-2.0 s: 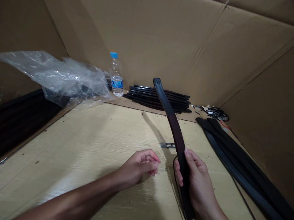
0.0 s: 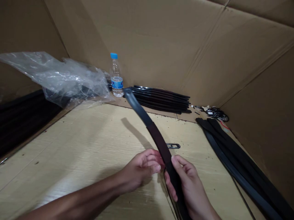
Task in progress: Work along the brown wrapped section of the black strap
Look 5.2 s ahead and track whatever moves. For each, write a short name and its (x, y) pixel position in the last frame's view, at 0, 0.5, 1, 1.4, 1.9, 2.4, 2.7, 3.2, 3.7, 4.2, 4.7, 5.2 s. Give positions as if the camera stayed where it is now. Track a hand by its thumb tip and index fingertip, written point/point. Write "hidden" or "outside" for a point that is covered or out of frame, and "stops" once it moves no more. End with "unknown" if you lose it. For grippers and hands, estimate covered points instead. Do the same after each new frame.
black strap with brown wrapped section: (160, 143) (155, 145) (154, 146) (154, 147) (154, 147) (150, 142) (147, 145) (152, 147) (154, 148) (151, 139) (150, 144) (152, 149)
left hand: (163, 168)/(163, 159) (164, 170)/(164, 165) (162, 169)/(160, 167) (167, 176)/(162, 169) (164, 172)/(162, 176) (161, 163)/(154, 169) (161, 177)/(157, 169) (162, 180)/(165, 177) (162, 176)/(156, 177) (159, 163)/(149, 166) (162, 177)/(158, 170) (163, 178)/(152, 175)
right hand: (171, 157)/(168, 170) (166, 159)/(163, 173) (166, 160)/(163, 174) (166, 160)/(164, 175) (167, 160)/(165, 175) (167, 168)/(164, 165) (161, 191)/(157, 165) (163, 185)/(167, 179) (164, 163)/(162, 182) (167, 171)/(166, 170) (158, 188)/(161, 178) (166, 163)/(161, 177)

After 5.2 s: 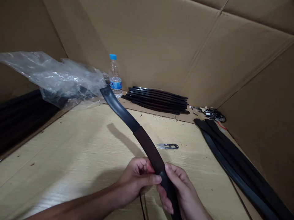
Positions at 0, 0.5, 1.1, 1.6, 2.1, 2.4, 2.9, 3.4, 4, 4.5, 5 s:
black strap with brown wrapped section: (151, 150) (148, 142) (156, 145) (150, 141) (148, 145) (143, 194) hidden hidden hidden hidden hidden
left hand: (161, 179)/(151, 176) (158, 164)/(149, 167) (163, 174)/(153, 170) (164, 175)/(155, 165) (161, 174)/(148, 169) outside unknown
right hand: (165, 163)/(160, 177) (164, 170)/(163, 171) (154, 191)/(163, 179) (161, 182)/(159, 161) (165, 177)/(166, 172) outside unknown

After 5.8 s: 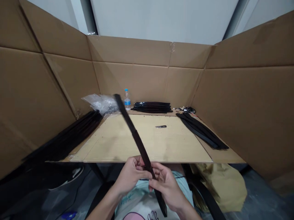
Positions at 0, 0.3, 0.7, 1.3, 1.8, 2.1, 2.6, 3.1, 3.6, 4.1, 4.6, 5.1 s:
left hand: (155, 176)/(146, 169) (153, 172)/(145, 171) (155, 178)/(144, 169) (153, 168)/(143, 167) (152, 171)/(144, 171) (154, 170)/(145, 171) (153, 166)/(145, 169) (152, 169)/(148, 169) (151, 165)/(148, 169) (151, 174)/(143, 170) (148, 174)/(145, 173) (149, 172)/(140, 172)
right hand: (149, 181)/(149, 170) (154, 171)/(155, 175) (146, 185)/(150, 170) (151, 171)/(154, 171) (150, 172)/(155, 174) (155, 161)/(153, 172) (154, 162)/(151, 170) (153, 165)/(150, 175) (154, 159)/(147, 173) (148, 171)/(146, 173) (151, 169)/(152, 175) (146, 182)/(145, 169)

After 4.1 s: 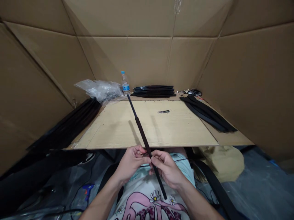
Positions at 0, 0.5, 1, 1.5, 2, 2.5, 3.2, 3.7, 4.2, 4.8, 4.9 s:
black strap with brown wrapped section: (143, 135) (142, 138) (141, 136) (137, 134) (140, 134) (138, 136) (136, 131) (137, 133) (141, 134) (138, 136) (137, 135)
left hand: (154, 161)/(146, 156) (151, 161)/(148, 160) (152, 159)/(142, 159) (148, 153)/(141, 159) (149, 154)/(141, 159) (150, 155)/(142, 160) (149, 151)/(141, 155) (149, 151)/(142, 158) (153, 157)/(144, 159) (154, 161)/(146, 159) (153, 160)/(146, 161)
right hand: (151, 158)/(149, 159) (154, 156)/(156, 161) (150, 170)/(148, 156) (153, 158)/(153, 160) (152, 159)/(155, 161) (148, 162)/(154, 160) (151, 157)/(151, 159) (149, 158)/(153, 160) (145, 167)/(153, 163) (145, 171)/(153, 164) (148, 164)/(154, 162)

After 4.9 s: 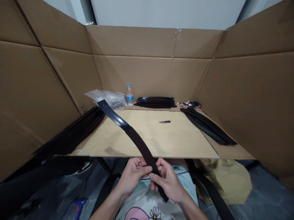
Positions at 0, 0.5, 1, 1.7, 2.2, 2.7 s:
black strap with brown wrapped section: (140, 144) (144, 138) (149, 125) (150, 123) (149, 125) (147, 129)
left hand: (155, 168)/(148, 170) (154, 158)/(147, 161) (159, 137)/(156, 142) (159, 137)/(151, 143) (160, 145)/(152, 146) unknown
right hand: (150, 172)/(155, 172) (155, 150)/(152, 166) (158, 134)/(156, 143) (160, 139)/(158, 143) (157, 144)/(154, 142) (152, 153)/(155, 147)

